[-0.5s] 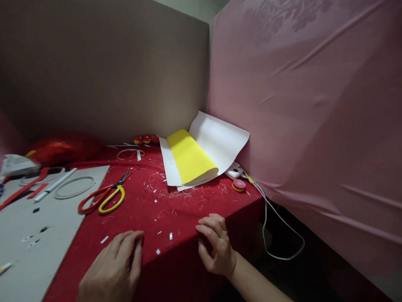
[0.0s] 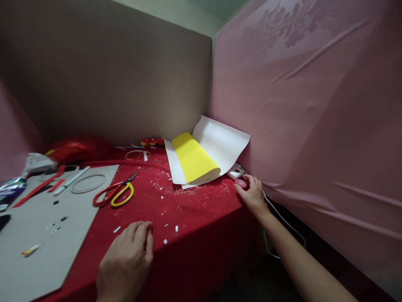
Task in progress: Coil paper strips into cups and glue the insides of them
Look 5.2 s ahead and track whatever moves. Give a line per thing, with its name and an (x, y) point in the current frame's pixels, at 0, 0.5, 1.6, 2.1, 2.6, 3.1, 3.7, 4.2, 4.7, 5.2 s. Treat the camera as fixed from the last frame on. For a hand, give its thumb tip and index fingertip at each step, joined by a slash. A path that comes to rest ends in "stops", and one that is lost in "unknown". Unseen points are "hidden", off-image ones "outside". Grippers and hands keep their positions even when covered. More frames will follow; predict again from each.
red coiled paper disc: (241, 183) (246, 181) (158, 169) (159, 170) (164, 168) (187, 182) (239, 185) stops
yellow coiled paper disc: (240, 187) (240, 187) (240, 187) (240, 187) (240, 187) (239, 184) (255, 178) (188, 167) (159, 168) (160, 172)
left hand: (151, 231)/(152, 224) (168, 231)/(162, 210) (158, 159)/(160, 167) (162, 169)/(162, 171) (165, 171)/(165, 170) (190, 180)/(187, 177) (232, 178)/(233, 177) (175, 159)/(175, 168) (161, 168)/(160, 174) (159, 161)/(158, 171)
right hand: (239, 183)/(244, 175) (241, 182)/(250, 174) (161, 174)/(157, 155) (164, 171)/(164, 166) (166, 168)/(166, 165) (237, 185)/(240, 176) (262, 174)/(257, 172) (188, 171)/(190, 157) (160, 172)/(161, 161) (164, 173)/(167, 174)

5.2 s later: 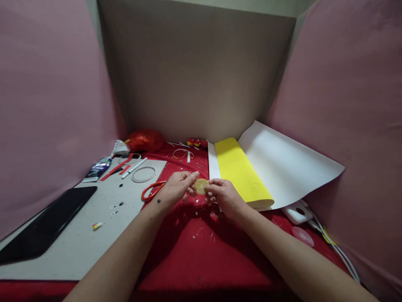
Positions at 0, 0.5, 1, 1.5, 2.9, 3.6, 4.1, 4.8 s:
left hand: (203, 175)/(198, 185) (208, 191)/(204, 194) (206, 191)/(204, 189) (207, 190)/(206, 185) (206, 188)/(205, 181) (209, 187)/(206, 185) stops

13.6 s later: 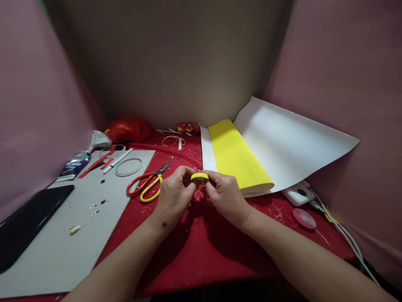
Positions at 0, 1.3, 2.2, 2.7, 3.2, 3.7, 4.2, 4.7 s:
yellow coiled paper disc: (200, 177) (200, 178) (201, 177) (201, 177) (200, 178) (188, 172) (194, 174) (192, 174)
left hand: (199, 180)/(196, 177) (198, 180)/(196, 180) (199, 182)/(196, 179) (199, 179)/(196, 179) (196, 184)/(196, 181) (187, 177)/(185, 174) (192, 179)/(191, 178) (190, 179)/(190, 178)
right hand: (208, 182)/(197, 181) (207, 181)/(197, 177) (208, 182)/(197, 178) (209, 182)/(197, 175) (208, 185)/(194, 178) (196, 175)/(185, 172) (201, 177)/(191, 173) (200, 177)/(190, 179)

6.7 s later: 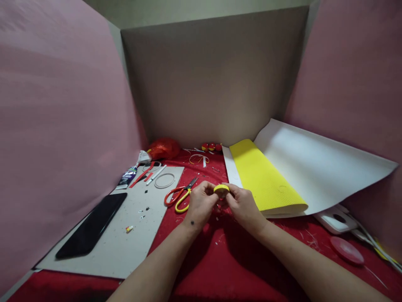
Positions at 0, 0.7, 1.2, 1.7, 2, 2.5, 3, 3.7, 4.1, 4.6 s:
right hand: (228, 193)/(218, 192) (228, 193)/(219, 189) (229, 192)/(219, 184) stops

